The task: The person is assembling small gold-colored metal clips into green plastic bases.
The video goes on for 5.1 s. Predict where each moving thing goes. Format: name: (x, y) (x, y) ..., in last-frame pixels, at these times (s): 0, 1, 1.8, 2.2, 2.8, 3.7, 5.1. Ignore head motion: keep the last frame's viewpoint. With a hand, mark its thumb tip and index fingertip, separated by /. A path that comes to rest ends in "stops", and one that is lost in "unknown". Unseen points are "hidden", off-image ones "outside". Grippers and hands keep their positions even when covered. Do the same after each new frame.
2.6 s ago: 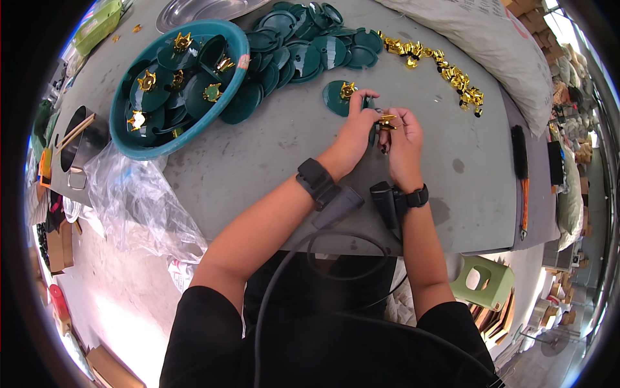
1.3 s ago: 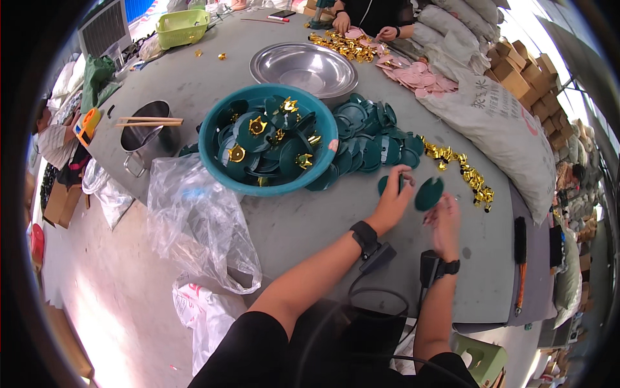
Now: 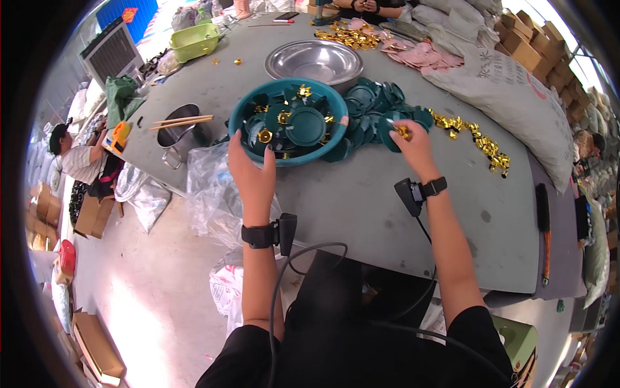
teal plastic basin: (289, 121) (328, 52) (328, 22) outside (337, 175) (260, 127) (260, 127)
pile of green plastic bases: (376, 114) (376, 114) (376, 114) (376, 114) (376, 114) (366, 117) (368, 138)
left hand: (275, 148)/(243, 127) (271, 162)/(248, 149) (283, 168)/(266, 152) (282, 169)/(267, 153) (289, 201)/(286, 180) (329, 166)/(323, 139) (349, 124)/(354, 116)
right hand: (391, 134)/(395, 125) (380, 63)/(379, 65) (356, 18)/(358, 10) outside (412, 173)/(407, 164) (415, 115)/(427, 113) (380, 116)/(374, 103)

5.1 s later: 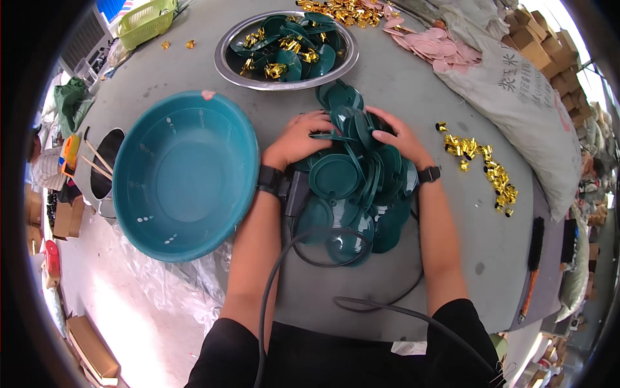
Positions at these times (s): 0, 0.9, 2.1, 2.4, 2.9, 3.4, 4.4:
pile of green plastic bases: (356, 175) (367, 209) stops
gold metal clip: (463, 165) (454, 183) (481, 262) (470, 256) (463, 248) (467, 249) (469, 240)
left hand: (330, 145)/(338, 131) (394, 266)/(408, 237) (453, 208)/(446, 200) (444, 221)/(440, 205) (447, 230)/(454, 211) (453, 236)/(463, 218) (459, 232)/(459, 214)
right hand: (376, 135)/(369, 111) (445, 176)/(450, 164) (453, 238)/(467, 227) (447, 242)/(459, 229) (443, 238)/(454, 226) (450, 241)/(463, 229) (462, 235)/(459, 229)

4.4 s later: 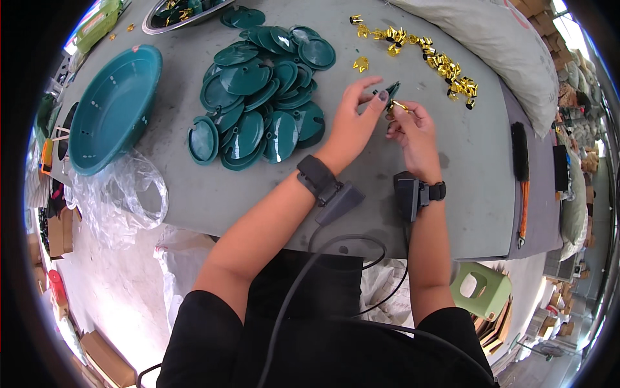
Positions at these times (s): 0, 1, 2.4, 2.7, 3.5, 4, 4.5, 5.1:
green plastic base: (390, 95) (444, 149) stops
gold metal clip: (400, 108) (451, 144) stops
green plastic base: hidden (369, 104) (376, 88) (389, 97) hidden hidden (419, 108) (419, 108)
gold metal clip: (360, 64) (378, 63) (390, 105) (398, 103) hidden hidden (425, 103) (425, 103)
bunch of gold metal clips: (393, 39) (393, 39) (393, 39) (393, 39) (383, 35) (359, 22) (379, 111) (381, 127)
left hand: (382, 98)/(380, 82) (323, 60)/(359, 72) (383, 98)/(372, 94) (395, 110)/(381, 96) (367, 94)/(358, 86) (369, 100)/(361, 88) (351, 88)/(339, 60) (322, 76)/(314, 63)
right hand: (395, 109)/(392, 106) (363, 66)/(373, 52) (386, 114)/(396, 94) (405, 108)/(398, 101) (364, 41)/(398, 24) (353, 26)/(356, 22) (370, 119)/(371, 101) (365, 121)/(369, 116)

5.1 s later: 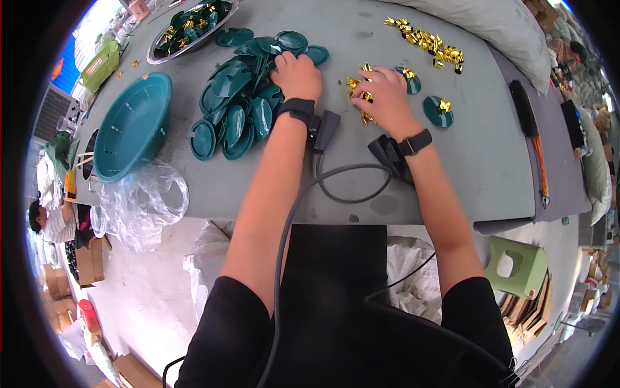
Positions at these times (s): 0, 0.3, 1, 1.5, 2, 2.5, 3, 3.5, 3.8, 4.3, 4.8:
green plastic base: (315, 55) (334, 47) (342, 72) (422, 69) (421, 82) stops
gold metal clip: hidden (371, 65) (355, 81) (436, 66) (429, 78) stops
green plastic base: hidden (291, 39) (291, 39) (291, 39) (291, 39) (290, 34) (315, 43) (354, 60) (353, 63) (358, 63) (368, 66)
gold metal clip: hidden hidden hidden hidden hidden (366, 64) (373, 66) (367, 71) (372, 73) (378, 73) (386, 78)
left hand: (311, 72)/(301, 63) (328, 58)/(325, 58) (336, 97)/(337, 78) (348, 90)/(337, 63) (321, 64)/(310, 41) (299, 47)/(299, 47) (300, 46)/(297, 43) (352, 72)/(349, 59) (355, 77)/(353, 65) (362, 84)/(360, 69) (365, 93)/(366, 72)
right hand: (356, 102)/(359, 96) (368, 77)/(373, 70) (348, 88)/(348, 70) (426, 68)/(429, 65) (352, 99)/(351, 82) (360, 92)/(359, 81) (370, 76)/(373, 68) (369, 77)/(370, 66) (376, 76)/(371, 67) (382, 77)/(371, 73) (389, 76)/(378, 74)

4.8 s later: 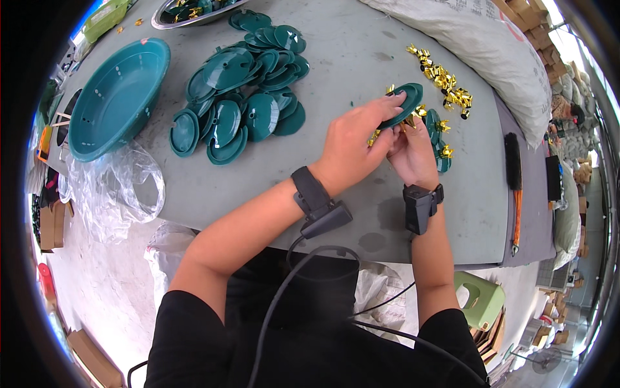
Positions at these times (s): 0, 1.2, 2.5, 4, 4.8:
green plastic base: (401, 105) (454, 104) (447, 91) stops
gold metal clip: (409, 118) (458, 114) (449, 100) (449, 100) hidden
green plastic base: hidden hidden (347, 65) (402, 94) (430, 132)
gold metal clip: hidden hidden (395, 127) (399, 114) (438, 126)
left hand: (386, 129)/(395, 110) (360, 106)/(358, 91) (346, 60)/(340, 60) (384, 117)/(395, 96) (345, 76)/(346, 80)
right hand: (412, 116)/(400, 111) (413, 109)/(423, 97) (378, 128)/(397, 129) (402, 120)/(388, 121) (439, 120)/(460, 112)

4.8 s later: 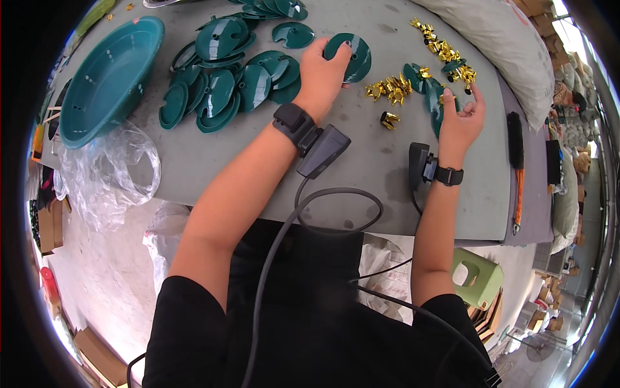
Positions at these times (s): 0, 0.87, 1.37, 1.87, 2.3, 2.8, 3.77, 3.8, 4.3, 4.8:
green plastic base: (348, 57) (357, 76) (357, 73) (362, 65) (445, 64) (451, 80) stops
gold metal clip: hidden (389, 83) (390, 87) (405, 90) (461, 87) (469, 82) hidden hidden hidden hidden
green plastic base: hidden hidden hidden hidden (374, 69) (369, 67) (390, 75) (391, 75) (393, 76) (407, 87)
gold metal clip: hidden hidden hidden hidden (402, 105) (409, 105) (399, 87) (400, 87) (402, 87) (412, 94)
left hand: (349, 45)/(350, 50) (363, 57)/(358, 61) (378, 66)/(370, 67) (395, 81)/(393, 71) (383, 71)/(381, 59) (363, 58)/(361, 53) (388, 82)/(385, 70) (388, 82)/(385, 70) (391, 85)/(390, 75) (399, 98)/(404, 82)
right hand: (445, 92)/(466, 86) (394, 85)/(392, 77) (395, 88)/(392, 80) (411, 92)/(404, 91) (457, 90)/(449, 85) (400, 111)/(408, 95) (394, 95)/(413, 82) (394, 95)/(414, 82) (398, 93)/(413, 81) (412, 93)/(418, 86)

